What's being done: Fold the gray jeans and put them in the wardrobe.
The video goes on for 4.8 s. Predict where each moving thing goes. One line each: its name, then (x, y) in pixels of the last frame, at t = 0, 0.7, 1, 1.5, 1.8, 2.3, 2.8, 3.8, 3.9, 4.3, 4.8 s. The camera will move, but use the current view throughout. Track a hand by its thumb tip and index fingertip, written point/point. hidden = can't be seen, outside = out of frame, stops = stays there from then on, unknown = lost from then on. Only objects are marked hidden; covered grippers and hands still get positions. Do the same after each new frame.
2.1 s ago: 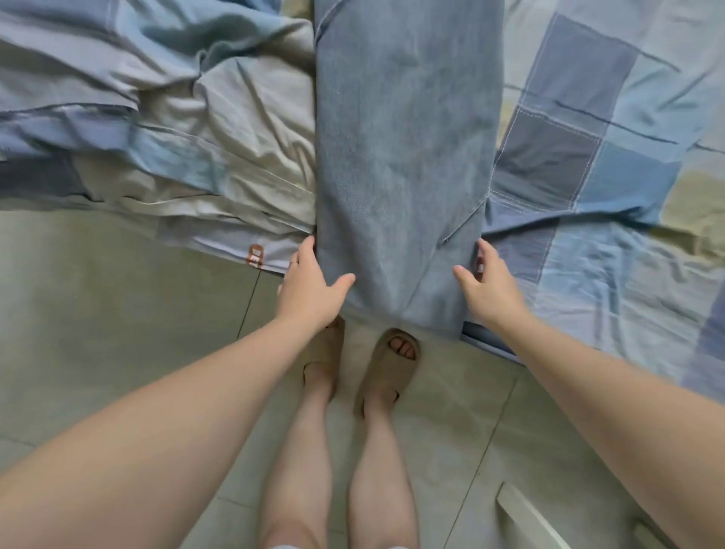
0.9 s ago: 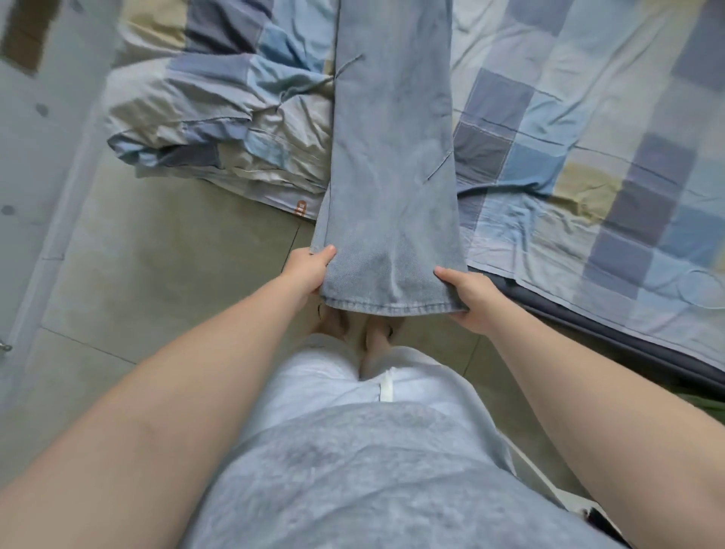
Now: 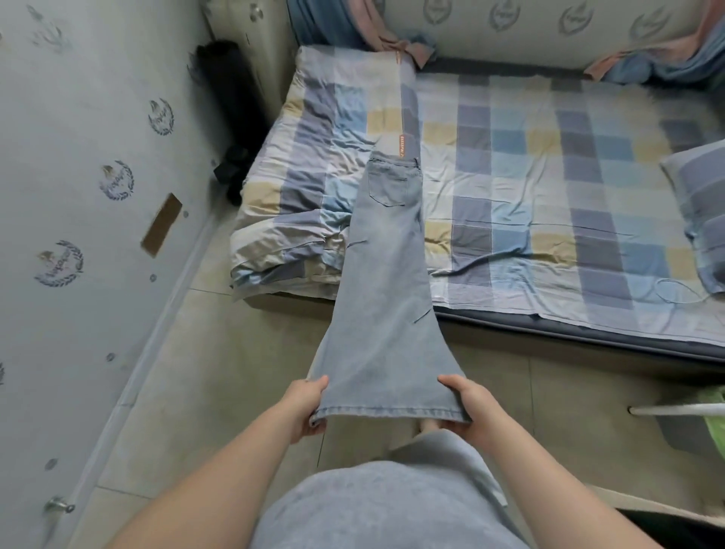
gray jeans: (387, 283) (371, 244) (382, 201) (379, 188) (385, 198) (383, 192) (383, 192) (381, 206) (381, 202) (383, 172) (391, 150)
left hand: (327, 381)/(328, 392) (322, 300)/(323, 302) (343, 216)/(344, 215) (354, 154)/(355, 150) (361, 147)/(363, 144) (373, 168)/(377, 178) (369, 234)/(372, 242) (354, 265)/(351, 268) (355, 261)/(351, 266) (357, 216)/(347, 229) (364, 137)/(368, 138)
right hand: (435, 381)/(431, 385) (431, 296)/(430, 300) (435, 214)/(435, 219) (429, 155)/(428, 158) (425, 150)/(423, 151) (422, 170)/(413, 183) (415, 232)/(404, 240) (402, 277)/(403, 284) (404, 273)/(404, 281) (423, 226)/(421, 228) (428, 146)/(426, 146)

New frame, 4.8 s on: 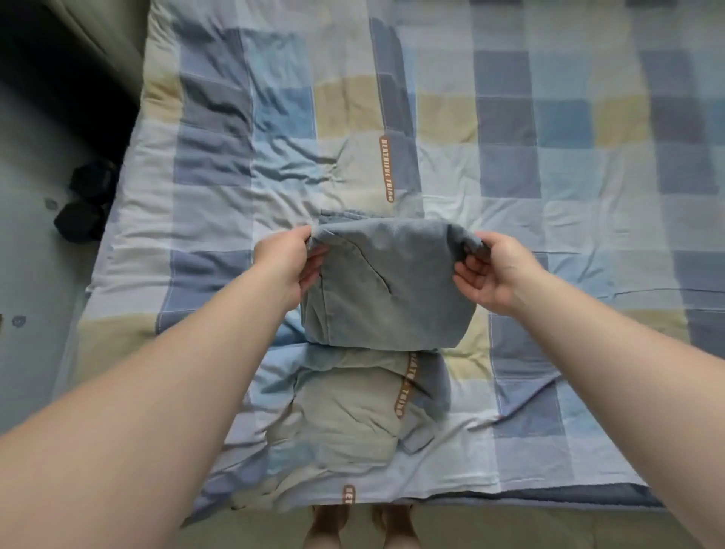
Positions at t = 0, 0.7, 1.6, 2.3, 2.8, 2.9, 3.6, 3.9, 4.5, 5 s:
gray jeans: (387, 283) (371, 274) (378, 286) (363, 481) outside outside hidden hidden hidden hidden
left hand: (316, 234)/(324, 232) (364, 282)/(334, 245) (357, 278)/(330, 283) (329, 441)/(316, 454) outside outside unknown
right hand: (466, 239)/(465, 245) (390, 280)/(407, 253) (420, 290)/(415, 299) (422, 477)/(410, 480) outside outside unknown

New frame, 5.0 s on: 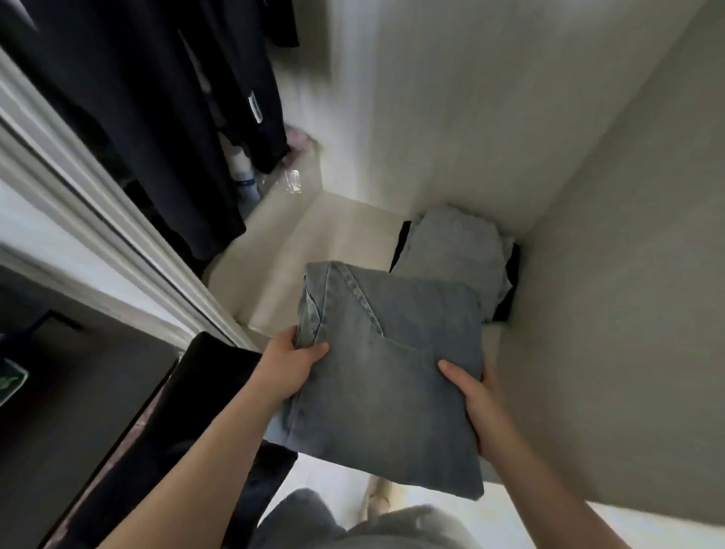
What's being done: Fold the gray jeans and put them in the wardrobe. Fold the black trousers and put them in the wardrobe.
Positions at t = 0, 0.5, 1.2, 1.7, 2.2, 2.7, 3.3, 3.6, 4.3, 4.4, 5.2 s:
gray jeans: (385, 371) (342, 315) (321, 289) (323, 289) (348, 235) (350, 226) stops
black trousers: (181, 436) (181, 436) (181, 436) (181, 436) (181, 436) (181, 436) (181, 436) (181, 436) (181, 436) (181, 436) outside
left hand: (331, 345)/(321, 337) (305, 290)/(301, 287) (305, 329)/(306, 290) (304, 332)/(311, 304) (334, 267)/(338, 244) (340, 276)/(333, 248) (349, 357)/(345, 334) (361, 389)/(353, 359) outside outside outside
right hand: (434, 361)/(452, 337) (380, 304)/(393, 289) (321, 341)/(343, 300) (327, 353)/(331, 319) (354, 268)/(356, 244) (355, 282)/(362, 252) (371, 368)/(385, 334) (391, 396)/(404, 357) outside/(277, 501) outside/(222, 546) outside

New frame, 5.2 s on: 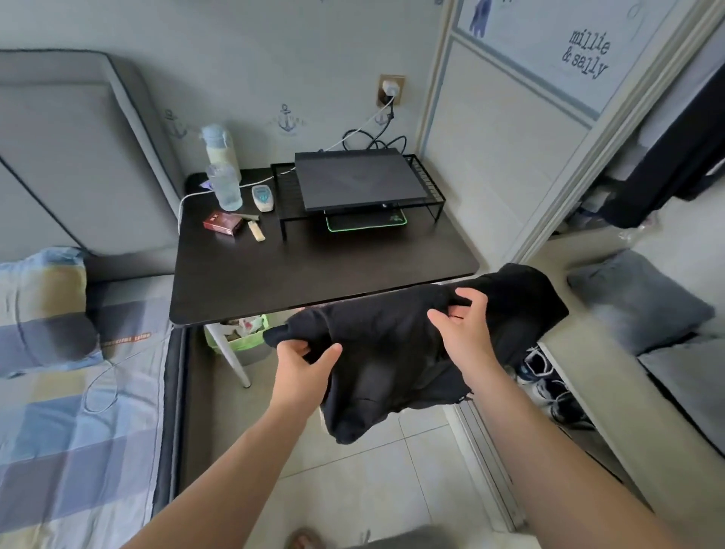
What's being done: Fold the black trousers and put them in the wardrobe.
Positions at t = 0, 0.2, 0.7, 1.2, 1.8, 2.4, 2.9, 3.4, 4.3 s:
black trousers: (402, 345) (394, 353) (395, 360) outside hidden hidden hidden outside outside
left hand: (338, 345)/(312, 342) (331, 341)/(319, 348) (302, 250)/(313, 244) unknown
right hand: (430, 311)/(454, 293) (424, 307)/(436, 306) (422, 206)/(411, 211) unknown

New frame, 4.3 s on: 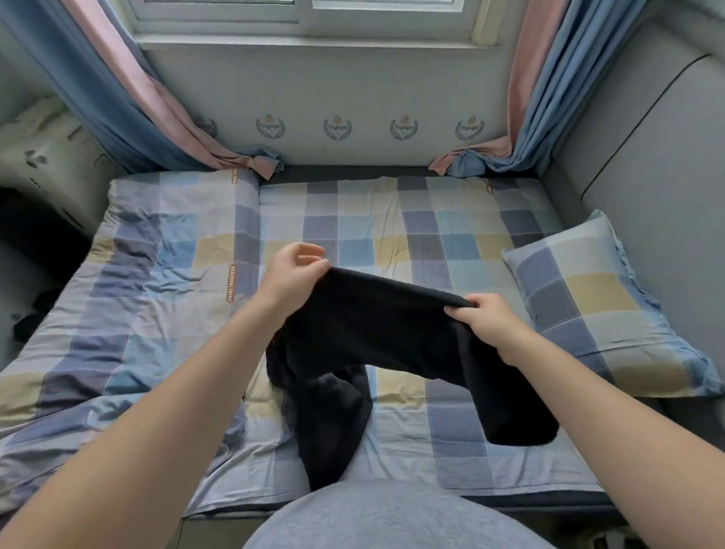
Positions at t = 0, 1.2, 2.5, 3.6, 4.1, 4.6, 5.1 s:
black trousers: (374, 345) (333, 361) (369, 337) (383, 362) (366, 352) (370, 350) (388, 390)
left hand: (326, 259)/(324, 253) (349, 252)/(363, 252) (367, 253)/(383, 257) (373, 328)/(383, 335) (336, 267)/(351, 276) (341, 249)/(345, 266) (417, 381)/(405, 362)
right hand: (445, 308)/(447, 320) (381, 296)/(374, 293) (367, 389)/(370, 338) (406, 286)/(394, 282) (390, 359)/(409, 349) (409, 349)/(414, 364) (416, 301)/(408, 298)

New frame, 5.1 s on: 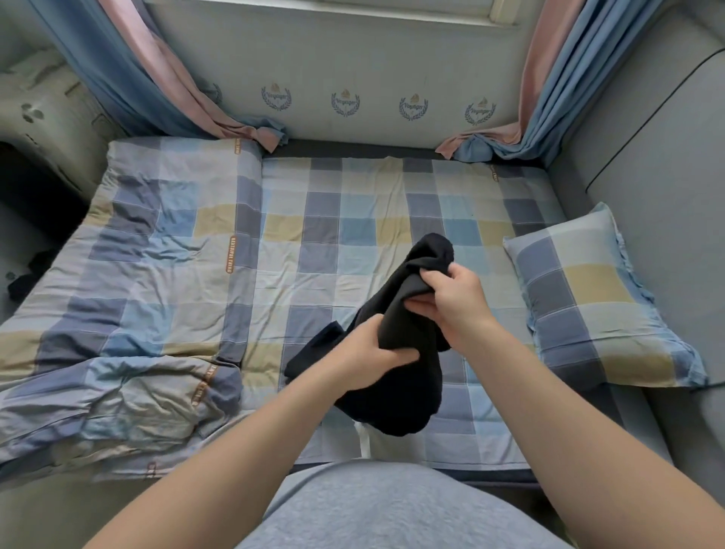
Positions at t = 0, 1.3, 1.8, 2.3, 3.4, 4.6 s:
black trousers: (391, 357) (394, 355) (383, 344) (374, 359) (390, 350) (372, 369)
left hand: (420, 348)/(408, 331) (413, 392)/(393, 329) (361, 298)/(368, 301) (371, 275)/(388, 303) (329, 312)/(344, 306) (239, 332)/(247, 322)
right hand: (423, 272)/(415, 269) (424, 270)/(417, 274) (473, 246)/(445, 248) (398, 292)/(429, 231) (444, 284)/(445, 273) (453, 363)/(480, 351)

